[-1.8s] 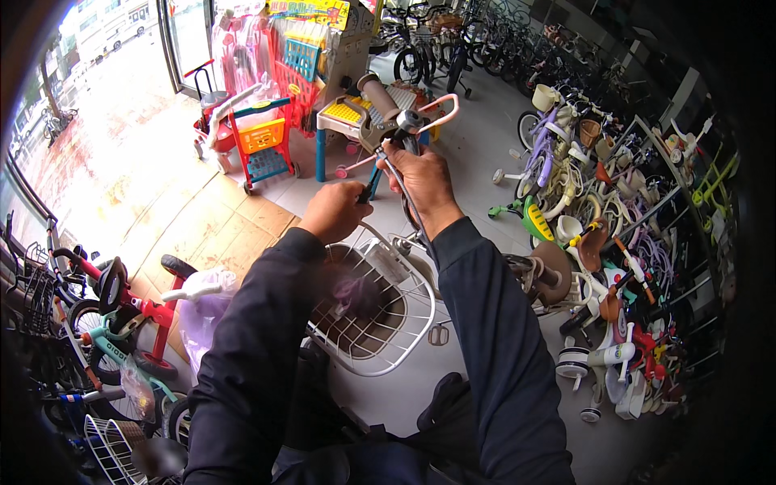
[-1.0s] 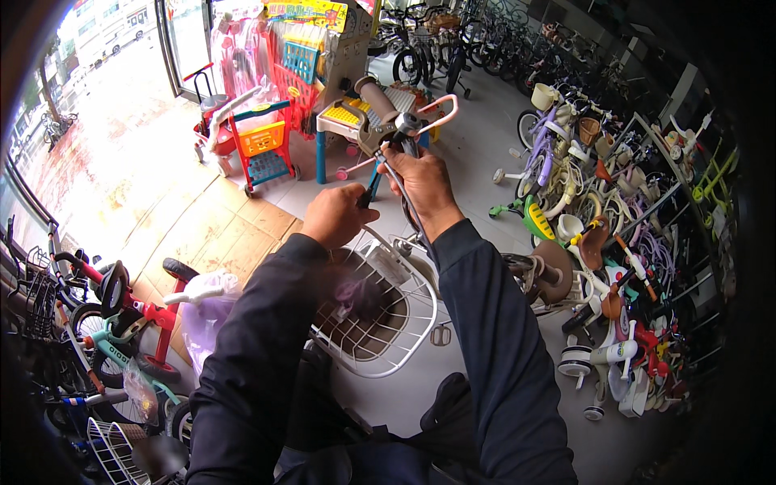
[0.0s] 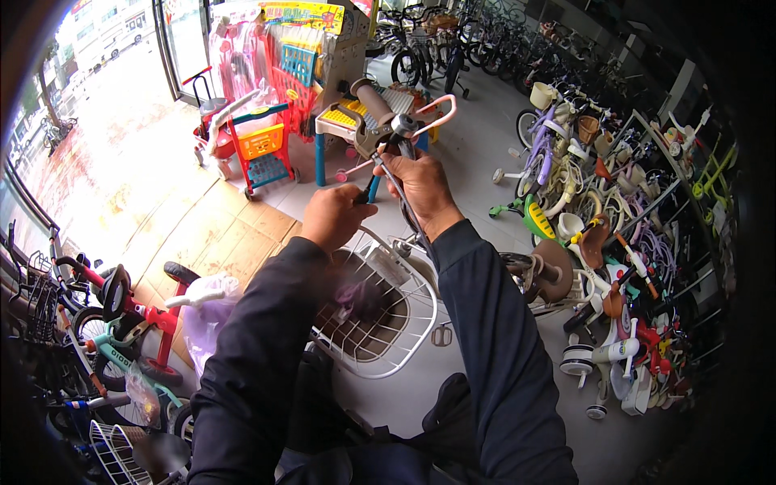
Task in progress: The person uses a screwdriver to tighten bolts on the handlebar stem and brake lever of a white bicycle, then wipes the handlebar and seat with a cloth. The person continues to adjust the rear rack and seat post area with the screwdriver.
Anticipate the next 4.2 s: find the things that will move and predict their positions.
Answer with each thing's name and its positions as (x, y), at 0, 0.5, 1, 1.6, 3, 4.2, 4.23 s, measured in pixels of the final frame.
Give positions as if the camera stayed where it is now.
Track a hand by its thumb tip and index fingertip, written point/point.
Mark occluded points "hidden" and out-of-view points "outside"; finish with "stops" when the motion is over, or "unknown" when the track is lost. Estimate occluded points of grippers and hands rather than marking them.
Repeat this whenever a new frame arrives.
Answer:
white bicycle with basket and brown saddle: (430, 267) (432, 268) (432, 270) (485, 332) (485, 332) (492, 328) (493, 325)
red-handled screwdriver: (363, 196) (364, 201) (353, 193) (285, 201) (457, 367) (427, 367) (431, 366)
left hand: (372, 210)/(360, 206) (371, 216)/(364, 216) (357, 207)/(346, 196) (286, 208)/(280, 202) (441, 371)/(459, 353) (332, 244)/(337, 223) (349, 261)/(354, 240)
right hand: (385, 155)/(382, 153) (382, 155)/(382, 148) (381, 154)/(382, 156) (481, 243)/(467, 238) (429, 381)/(443, 323) (421, 345)/(421, 322) (424, 343)/(424, 319)

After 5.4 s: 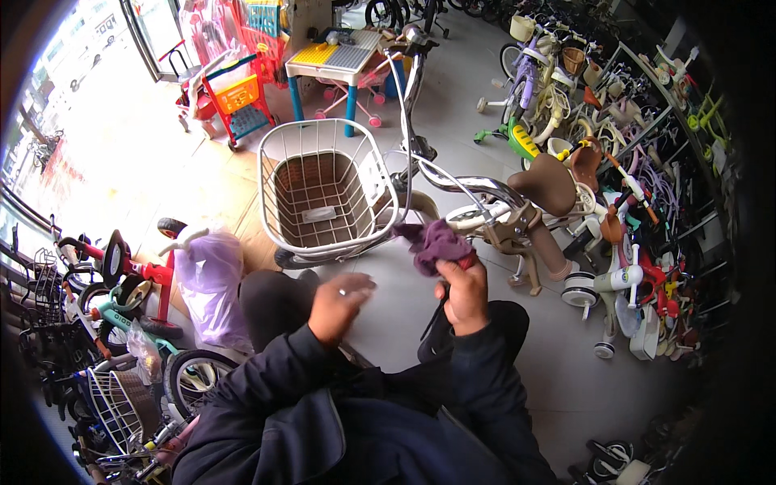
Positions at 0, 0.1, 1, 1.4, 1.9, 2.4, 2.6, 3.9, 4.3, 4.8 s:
white bicycle with basket and brown saddle: (475, 215) (475, 215) (418, 192) (388, 178) (416, 190) (426, 204) (413, 201) (408, 201) (361, 195) (360, 185)
red-handled screwdriver: (445, 295) (445, 270) (394, 239) (381, 231) (393, 242) (452, 207) (482, 189) (535, 232) (492, 229) (423, 219)
purple cloth: (436, 245) (436, 218) (416, 193) (371, 207) (379, 228) (421, 184) (444, 160) (521, 187) (464, 186) (429, 186)
small metal wrench: (343, 292) (337, 320) (314, 239) (313, 229) (312, 224) hidden hidden hidden (293, 195) (352, 210)
left hand: (366, 287)/(368, 277) (345, 268)/(347, 264) (308, 198)/(301, 197) (306, 189)/(299, 183) (303, 184)/(294, 179) (294, 184)/(295, 183) (277, 184)/(280, 181) (335, 168)/(332, 170) (279, 150)/(277, 152) (364, 153)/(364, 157)
right hand: (440, 256)/(437, 241) (439, 235)/(438, 223) (425, 214)/(437, 203) (373, 228)/(381, 216) (382, 240)/(391, 234) (377, 236)/(380, 230) (471, 183)/(479, 169) (541, 209)/(539, 194) (492, 210)/(485, 196) (422, 214)/(422, 204)

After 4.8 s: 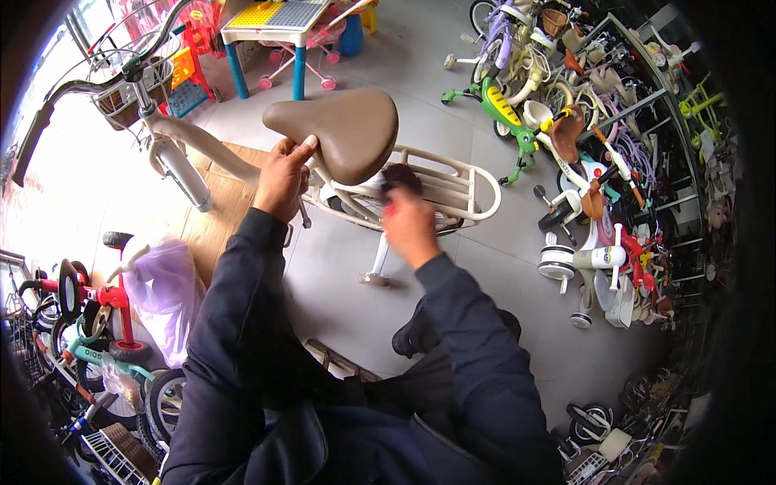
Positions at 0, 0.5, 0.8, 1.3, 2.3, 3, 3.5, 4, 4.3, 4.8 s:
white bicycle with basket and brown saddle: (309, 184) (320, 181) (326, 194) (317, 195) (339, 194) (340, 193) (321, 183) (330, 186) (339, 190) (313, 191)
red-handled screwdriver: (392, 211) (509, 198) (434, 209) (432, 257) hidden (406, 249) (380, 239) (409, 243) (416, 238) (431, 246)
purple cloth: (400, 182) (491, 193) (429, 186) (396, 207) (437, 222) (371, 220) (366, 220) (361, 220) (404, 232) (417, 223)
small metal wrench: (303, 213) (310, 209) (315, 220) (294, 232) (328, 227) (332, 233) (334, 236) (336, 232) (336, 230) (348, 233)
left hand: (313, 139)/(314, 142) (318, 132)/(316, 146) (331, 140)/(331, 151) (313, 166)/(315, 164) (351, 157)/(349, 163) (366, 168)/(359, 170) (366, 171)/(364, 173) (364, 164)/(363, 177) (363, 164)/(363, 172) (377, 166)/(374, 172)
right hand: (390, 206)/(389, 193) (501, 197)/(508, 193) (434, 207)/(436, 199) (395, 237)/(391, 222) (445, 228)/(448, 208) (377, 228)/(378, 222) (337, 210)/(344, 203) (371, 232)/(372, 228) (415, 241)/(417, 229) (431, 220)/(433, 216)

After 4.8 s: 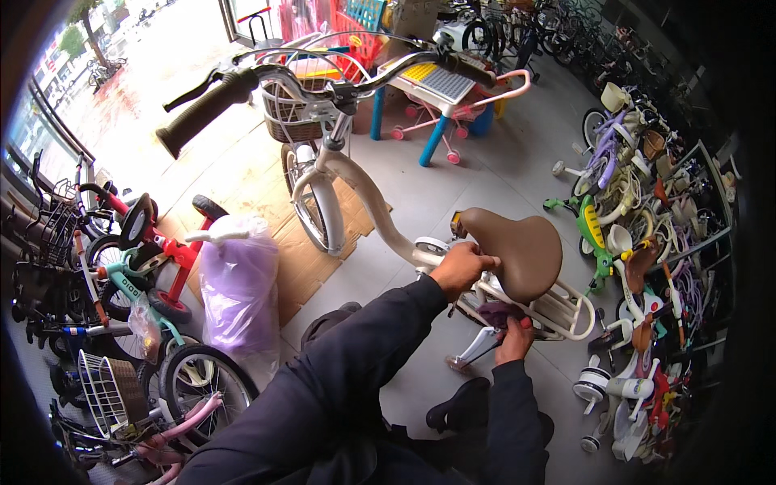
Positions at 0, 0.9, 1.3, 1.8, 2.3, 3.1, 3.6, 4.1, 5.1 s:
white bicycle with basket and brown saddle: (436, 261) (462, 273) (463, 268) (464, 270) (458, 269) (461, 271) (458, 271) (450, 271) (440, 272)
red-handled screwdriver: (503, 338) (532, 304) (589, 324) (551, 347) (548, 352) (544, 366) (471, 351) (465, 318) (509, 326)
purple cloth: (500, 315) (539, 287) (575, 317) (569, 317) (556, 320) (542, 346) (481, 329) (440, 332) (483, 337)
small metal wrench: (452, 307) (443, 299) (439, 298) (439, 295) (435, 291) (438, 292) (441, 295) (419, 299) hidden
left hand: (498, 260)/(492, 263) (480, 255)/(476, 255) (475, 254)/(473, 255) (471, 243)/(467, 251) (462, 238)/(460, 244) (470, 239)/(464, 245) (472, 239)/(469, 248) (482, 261)/(471, 261) (473, 357)/(471, 337)
right hand: (512, 317)/(514, 313) (532, 304)/(536, 297) (587, 323)/(590, 324) (567, 318)/(566, 316) (562, 318)/(564, 320) (554, 335)/(550, 334) (485, 328)/(486, 330) (448, 324)/(454, 320) (521, 307)/(509, 309)

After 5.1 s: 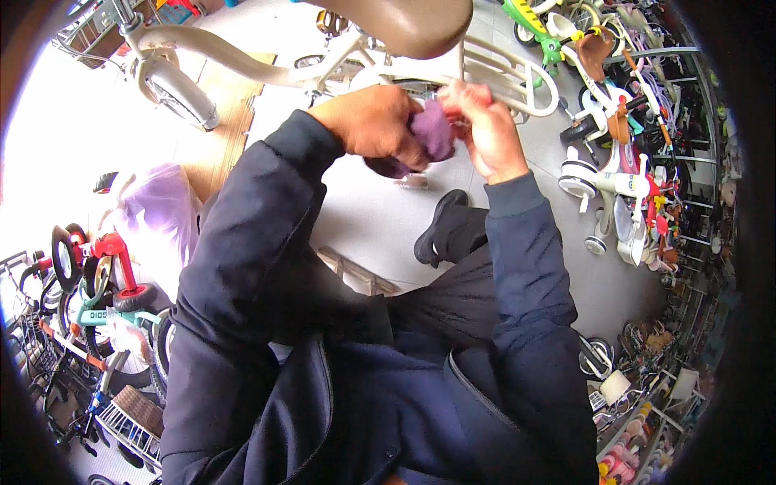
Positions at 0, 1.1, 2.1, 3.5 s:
white bicycle with basket and brown saddle: (325, 75) (345, 66) (331, 50) (354, 46)
red-handled screwdriver: (453, 112) (460, 150) (412, 141) (381, 147)
purple cloth: (424, 136) (393, 67) (395, 16) (380, 19)
small metal wrench: hidden (371, 112) (380, 59) (368, 60)
left hand: (421, 165)/(408, 141) (405, 28)/(405, 35) outside outside
right hand: (460, 82)/(445, 91) (465, 156)/(468, 145) (412, 151)/(418, 141) (377, 152)/(370, 158)

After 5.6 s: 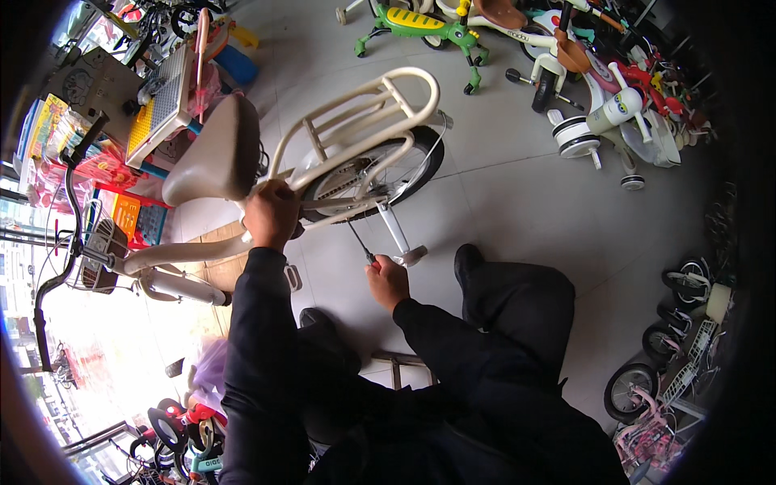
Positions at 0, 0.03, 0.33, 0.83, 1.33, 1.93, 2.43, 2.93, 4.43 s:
white bicycle with basket and brown saddle: (261, 230) (261, 233) (272, 262) (266, 252) (263, 243) stops
red-handled screwdriver: (370, 257) (371, 260) (384, 289) (386, 290) (390, 284) (392, 285) (384, 286) (380, 285) (375, 288)
purple cloth: (291, 227) (293, 229) (303, 241) (303, 209) (300, 190) stops
left hand: (290, 191)/(286, 190) (291, 194)/(289, 193) (308, 242)/(305, 236) (317, 210)/(307, 205) (312, 195)/(301, 191) stops
right hand: (369, 265)/(376, 269) (369, 267)/(376, 270) (383, 296)/(389, 298) (383, 298)/(391, 302) (388, 291)/(394, 294) (389, 294)/(396, 296) (374, 294)/(383, 297) (370, 293)/(375, 303) (371, 285)/(374, 307)

